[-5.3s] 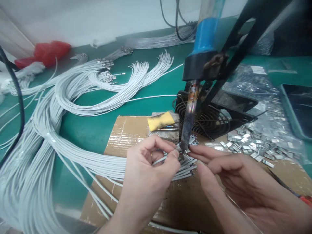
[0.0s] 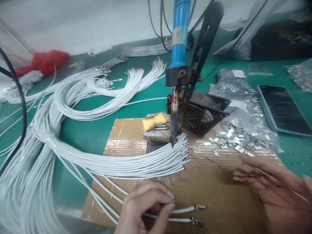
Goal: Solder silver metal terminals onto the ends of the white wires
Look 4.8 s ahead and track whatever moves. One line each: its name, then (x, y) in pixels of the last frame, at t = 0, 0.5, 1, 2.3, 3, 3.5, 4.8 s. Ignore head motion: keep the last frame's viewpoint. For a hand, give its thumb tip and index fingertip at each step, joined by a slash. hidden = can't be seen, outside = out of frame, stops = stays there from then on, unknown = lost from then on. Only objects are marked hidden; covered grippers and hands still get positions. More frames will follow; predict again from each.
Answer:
thin solder wire: (278, 181) (219, 163) (255, 181) (226, 210) (243, 206) (264, 216) hidden
white wire: (179, 211) hidden hidden hidden outside outside hidden
white wire: (168, 174) (167, 178) hidden (165, 183) (164, 187) (168, 189) hidden
silver metal terminal: (200, 207) hidden hidden hidden outside outside hidden
silver metal terminal: hidden hidden hidden (183, 182) (195, 175) (208, 169) hidden
left hand: (168, 202)/(177, 210) (140, 182)/(146, 183) outside (183, 176)/(174, 188) (183, 180)/(178, 188) (180, 186)/(183, 191) unknown
right hand: (288, 168)/(244, 162) (252, 162)/(223, 164) (214, 153)/(214, 157) (181, 181)/(177, 179) (194, 173)/(192, 174) (207, 166)/(206, 165) unknown

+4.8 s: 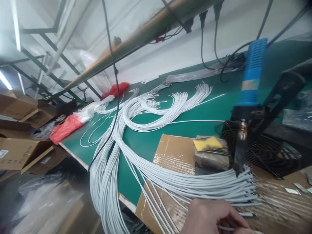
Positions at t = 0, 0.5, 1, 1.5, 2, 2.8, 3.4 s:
white wire: hidden (217, 226) (219, 225) (223, 224) (223, 221) (221, 219) (220, 222)
silver metal terminal: hidden hidden outside outside (260, 225) (260, 231) outside

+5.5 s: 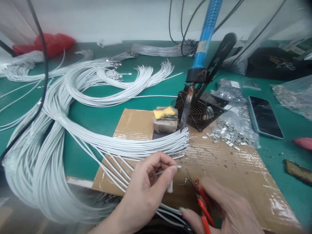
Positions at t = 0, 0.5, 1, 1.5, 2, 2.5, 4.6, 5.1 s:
red-handled scissors: hidden (196, 199) (197, 197) (197, 197) (193, 195) (192, 196) hidden (264, 171)
thin solder wire: hidden (230, 224) (233, 227) (229, 224) (224, 220) hidden hidden hidden
white wire: (162, 172) (167, 176) (174, 175) (174, 173) (173, 171) (170, 169) (165, 163) (168, 161)
left hand: (178, 165)/(177, 174) (177, 173)/(182, 180) (176, 176)/(184, 178) (181, 173)/(177, 186) (179, 170)/(178, 183) (177, 165)/(175, 182) (172, 160)/(173, 171) (181, 157)/(176, 172)

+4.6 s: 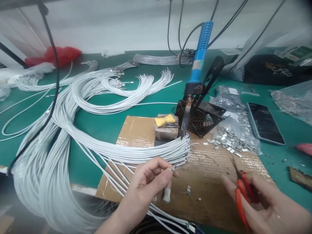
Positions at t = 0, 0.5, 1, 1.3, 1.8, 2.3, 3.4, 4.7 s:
thin solder wire: hidden hidden hidden (223, 203) (223, 202) (233, 201) (211, 201) (251, 208)
white wire: (167, 171) (170, 169) (167, 176) (166, 179) (165, 180) (164, 183) (167, 183) (167, 176)
left hand: (174, 168)/(175, 179) (182, 165)/(178, 180) (182, 168)/(177, 180) (183, 169)/(177, 183) (185, 173)/(177, 186) (183, 179)/(176, 192) (183, 170)/(178, 184) (185, 172)/(181, 176)

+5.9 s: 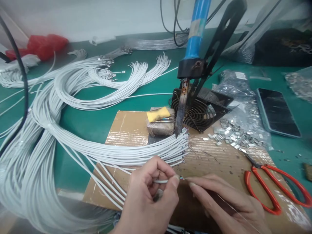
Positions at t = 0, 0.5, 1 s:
thin solder wire: (233, 209) (235, 203) (237, 196)

